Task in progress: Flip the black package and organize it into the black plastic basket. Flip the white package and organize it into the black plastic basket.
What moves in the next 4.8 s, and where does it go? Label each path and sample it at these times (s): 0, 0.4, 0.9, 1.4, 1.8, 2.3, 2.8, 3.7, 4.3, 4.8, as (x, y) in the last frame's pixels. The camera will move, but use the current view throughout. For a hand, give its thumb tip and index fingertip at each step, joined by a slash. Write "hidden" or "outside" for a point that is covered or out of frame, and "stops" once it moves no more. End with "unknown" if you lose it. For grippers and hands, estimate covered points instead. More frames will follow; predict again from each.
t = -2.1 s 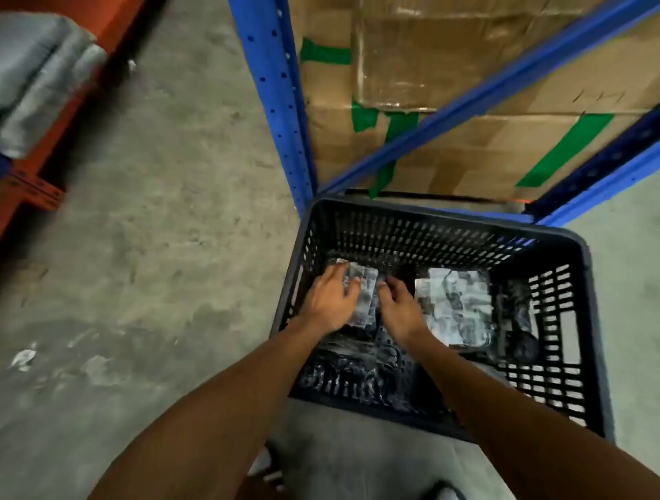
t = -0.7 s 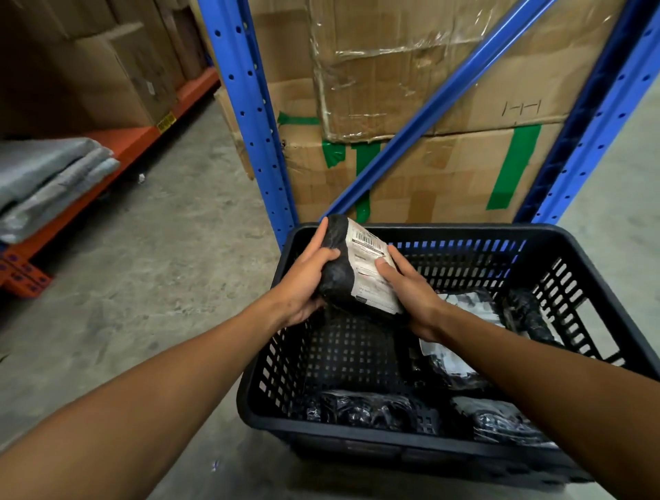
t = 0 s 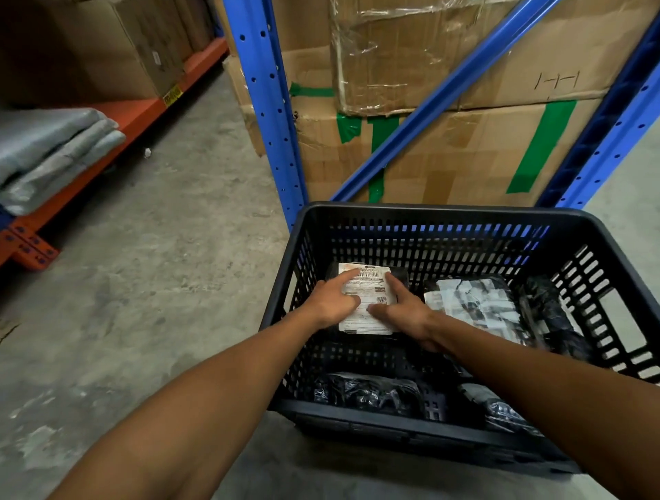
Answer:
black wrapped package with barcode label: (367, 300) (360, 315) (359, 314) (364, 320) (364, 320) (364, 320) (364, 320) hidden hidden hidden
black wrapped package with large white label: (477, 312) (477, 312) (477, 312) (477, 312) (475, 324) (479, 286) (454, 276) (373, 303) (365, 307) (369, 309)
left hand: (354, 301)/(359, 267) (341, 323)/(355, 291) (336, 327)/(354, 291) (383, 281)/(390, 262) (450, 322)/(440, 283) (459, 254)/(451, 220) (426, 261)/(408, 237) (361, 302)/(350, 263) (348, 308)/(344, 269) (365, 292)/(370, 267)
right hand: (368, 306)/(386, 271) (372, 333)/(379, 291) (371, 336)/(377, 296) (419, 267)/(419, 269) (478, 292)/(479, 289) (498, 237)/(449, 260) (484, 236)/(448, 250) (380, 303)/(400, 262) (371, 305)/(386, 272) (403, 277)/(406, 267)

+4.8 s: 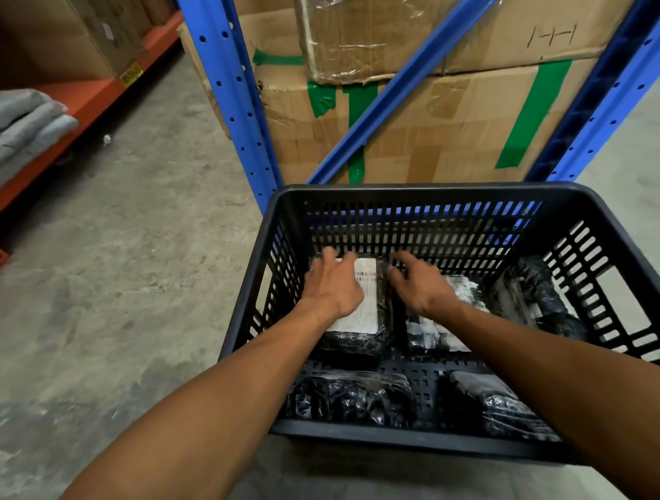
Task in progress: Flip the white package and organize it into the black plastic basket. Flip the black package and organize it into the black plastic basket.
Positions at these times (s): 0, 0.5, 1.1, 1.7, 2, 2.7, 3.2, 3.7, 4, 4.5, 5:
black wrapped package with large white label: (354, 301) (351, 347) stops
black wrapped package with QR code label: (445, 320) (455, 310) (471, 285) (416, 259) (392, 252) (348, 286) (348, 293) (356, 297) (347, 292) stops
black package with plain white label: (536, 299) (536, 299) (536, 299) (536, 299) (536, 299) (536, 299) (536, 299) (536, 299) (554, 322) (546, 322) (533, 295)
left hand: (348, 283)/(353, 255) (446, 314)/(431, 277) (464, 258)/(445, 251) (402, 239)/(367, 189) (357, 237)/(347, 185) (330, 263)/(328, 234) (332, 271)/(322, 244) (366, 249)/(366, 232) (496, 277)/(498, 255) (525, 294)/(485, 253) (474, 281)/(454, 232)
right hand: (388, 265)/(392, 253) (465, 285)/(468, 286) (505, 209)/(475, 235) (451, 200)/(434, 197) (404, 221)/(415, 211) (369, 279)/(382, 244) (374, 285)/(379, 253) (433, 242)/(431, 228) (534, 255)/(529, 262) (573, 252)/(525, 266) (508, 266)/(521, 259)

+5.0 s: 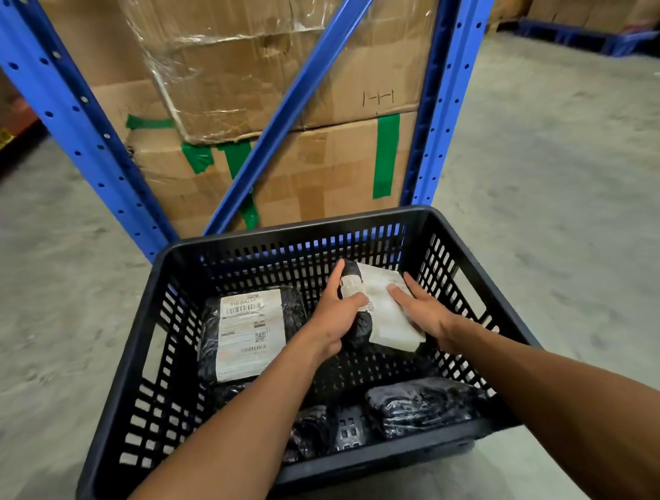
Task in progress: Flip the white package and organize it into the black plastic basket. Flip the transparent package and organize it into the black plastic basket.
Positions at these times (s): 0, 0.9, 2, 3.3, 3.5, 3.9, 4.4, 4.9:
black package with plain white label: (379, 306) (376, 332) (372, 368) stops
clear-wrapped dark package with purple-marked label: (423, 405) (423, 405) (407, 381) (356, 305) (351, 290) (329, 251) (373, 295) (379, 308)
left hand: (364, 300)/(343, 259) (349, 342)/(351, 304) (394, 368)/(401, 358) (326, 270)/(324, 246) (320, 254)/(317, 234) (291, 237)/(276, 212) (356, 291)/(336, 247) (364, 300)/(345, 268)
right hand: (389, 281)/(403, 272) (392, 343)/(383, 306) (443, 399)/(428, 350) (366, 250)/(365, 244) (360, 235)/(368, 221) (368, 235)/(384, 212) (387, 248)/(393, 223) (386, 284)/(389, 261)

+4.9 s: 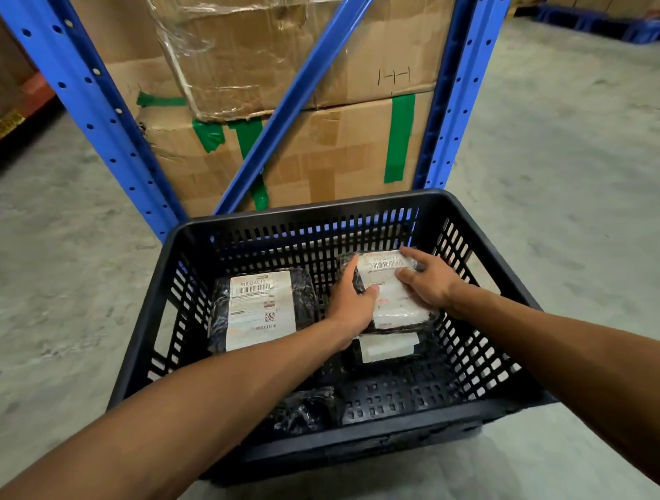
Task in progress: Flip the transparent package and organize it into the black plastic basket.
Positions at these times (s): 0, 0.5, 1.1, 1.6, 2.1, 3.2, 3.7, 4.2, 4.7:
clear-wrapped dark package with purple-marked label: (390, 291) (384, 305) (372, 325) stops
clear-wrapped dark package with worn label: (301, 412) (301, 412) (301, 412) (277, 413) (278, 380) (279, 252) (321, 266) (376, 278) (379, 287)
left hand: (374, 284)/(355, 252) (370, 307)/(352, 275) (353, 328)/(366, 286) (257, 426)/(270, 407) (267, 345)/(266, 342) (235, 223)/(224, 220) (288, 253)/(256, 197) (353, 260)/(340, 235) (359, 278)/(349, 254)
right hand: (396, 268)/(400, 246) (389, 287)/(391, 267) (369, 276)/(362, 249) (299, 417)/(289, 406) (314, 390)/(298, 348) (324, 224)/(332, 209) (344, 226)/(355, 187) (374, 257)/(383, 229) (382, 272)/(390, 244)

